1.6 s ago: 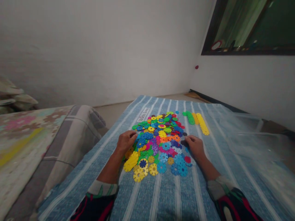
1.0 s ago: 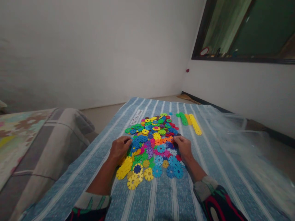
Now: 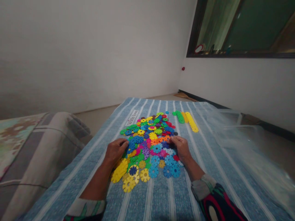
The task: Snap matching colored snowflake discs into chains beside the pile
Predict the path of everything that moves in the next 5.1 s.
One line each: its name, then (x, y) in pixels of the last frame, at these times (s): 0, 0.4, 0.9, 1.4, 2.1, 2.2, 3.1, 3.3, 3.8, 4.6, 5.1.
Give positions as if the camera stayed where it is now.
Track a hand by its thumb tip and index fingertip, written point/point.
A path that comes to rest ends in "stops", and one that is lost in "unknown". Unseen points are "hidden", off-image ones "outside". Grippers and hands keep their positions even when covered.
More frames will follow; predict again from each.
left hand: (128, 142)/(129, 143) (127, 142)/(129, 143) (132, 144)/(131, 144) (138, 152)/(138, 144) (134, 147)/(134, 144) (134, 147)/(134, 145) (132, 146)/(134, 145) (131, 144)/(133, 145) stops
right hand: (171, 137)/(169, 142) (171, 138)/(169, 144) (168, 142)/(168, 145) (151, 159)/(152, 160) (151, 158)/(153, 161) (152, 158)/(153, 161) (136, 170)/(139, 171) (129, 174)/(132, 170) (115, 183)/(123, 165) (120, 179)/(120, 167) (130, 162)/(132, 159)

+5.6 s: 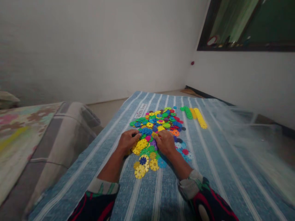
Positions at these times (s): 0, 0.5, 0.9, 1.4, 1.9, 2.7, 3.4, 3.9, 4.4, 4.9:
yellow snowflake disc: (155, 134) (200, 126) (203, 126) (205, 126) (204, 124) (204, 124) (204, 124) (204, 124) hidden hidden
yellow snowflake disc: hidden hidden hidden (143, 135) (148, 138) (160, 140) (160, 142) (166, 143) (199, 122) (205, 123)
left hand: (141, 135)/(140, 137) (145, 141)/(139, 143) (145, 138)/(140, 141) (144, 135)/(139, 138) (149, 136)/(145, 140) (159, 141)/(155, 145) (158, 143)/(154, 147) (161, 143)/(160, 146) (158, 141)/(157, 141) (158, 143)/(156, 145)
right hand: (155, 135)/(155, 139) (201, 126)/(200, 127) (206, 125)/(204, 127) (207, 126)/(206, 123) (181, 135)/(179, 134) (184, 129)/(182, 127) (202, 127)/(202, 129) (161, 143)/(163, 143) (199, 124)/(196, 127) (208, 124)/(203, 126)

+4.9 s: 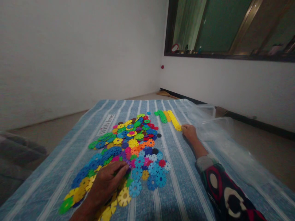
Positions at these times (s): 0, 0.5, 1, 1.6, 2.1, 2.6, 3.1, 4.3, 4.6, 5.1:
yellow snowflake disc: hidden hidden (104, 178) (103, 178) (114, 173) (136, 167) (181, 130) (182, 133) stops
yellow snowflake disc: hidden hidden hidden hidden hidden hidden hidden (103, 181) (103, 179) (112, 170)
left hand: (129, 168)/(130, 169) (118, 163)/(117, 164) (109, 181)/(111, 173) (108, 179)/(104, 180) (118, 166)/(118, 170) (132, 169)/(134, 168) (113, 164)/(112, 168) (100, 188)/(100, 181) (100, 185)/(101, 181) (112, 171)/(110, 174)
right hand: (183, 127)/(180, 130) (184, 129)/(182, 128) (184, 133)/(183, 131) (183, 135)/(182, 133) (164, 143)/(162, 144) (141, 162)/(140, 168) (184, 129)/(181, 131) (186, 133)/(184, 131) (185, 133)/(184, 131) (180, 133)/(178, 133)

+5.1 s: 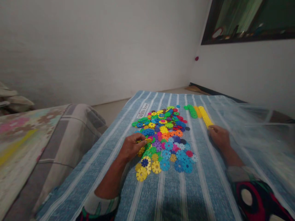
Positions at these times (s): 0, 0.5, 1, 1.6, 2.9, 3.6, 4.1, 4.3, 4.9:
yellow snowflake disc: (148, 141) (164, 144) (168, 145) (213, 126) (212, 129) (213, 128) (214, 126) (214, 126) hidden
yellow snowflake disc: hidden hidden hidden hidden (136, 148) (141, 147) (160, 146) (162, 147) (212, 126)
left hand: (148, 142)/(146, 144) (162, 145)/(160, 148) (164, 146)/(162, 148) (162, 144)/(160, 148) (136, 145)/(135, 144) (141, 146)/(140, 146) (158, 146)/(154, 148) (160, 147)/(156, 149) (160, 145)/(157, 146)
right hand: (210, 128)/(207, 128) (166, 149)/(163, 148) (168, 147)/(167, 147) (216, 126)/(213, 128) (215, 128)/(214, 128) (205, 126)/(203, 125) (164, 147)/(161, 144) (164, 149)/(161, 149) (216, 125)/(211, 127)

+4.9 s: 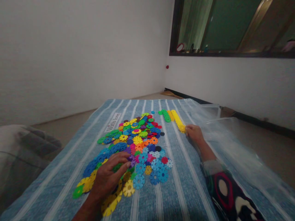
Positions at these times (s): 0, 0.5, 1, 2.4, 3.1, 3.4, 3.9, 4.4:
left hand: (131, 164)/(130, 165) (125, 161)/(124, 162) (104, 159)/(102, 160) (102, 179)/(103, 174) (111, 170)/(111, 164) (105, 175)/(112, 165) (107, 173)/(114, 165) (110, 172)/(113, 168)
right hand: (187, 128)/(184, 131) (189, 131)/(186, 132) (189, 132)/(187, 132) (179, 134)/(178, 134) (172, 137)/(170, 138) stops

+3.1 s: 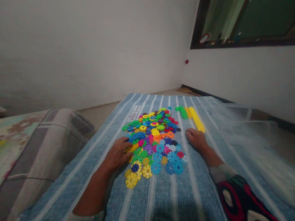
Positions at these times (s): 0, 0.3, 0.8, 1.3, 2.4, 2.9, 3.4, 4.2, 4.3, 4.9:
orange-yellow snowflake disc: hidden (134, 149) (133, 149) (133, 149) (148, 143) (155, 150) (160, 144) (180, 137) (179, 137) (191, 116)
left hand: (132, 152)/(132, 147) (128, 155)/(133, 147) (129, 154)/(134, 148) (131, 153)/(133, 150) (151, 144)/(149, 147) (158, 151)/(156, 153) (156, 151)/(156, 145) (151, 148)/(150, 145) stops
right hand: (188, 132)/(186, 133) (188, 133)/(186, 134) (188, 134)/(186, 134) (188, 134)/(187, 134) (179, 135)/(177, 135) (156, 153)/(156, 152) (162, 144)/(162, 146) (180, 135)/(181, 137) (180, 136)/(181, 137) (191, 116)/(191, 116)

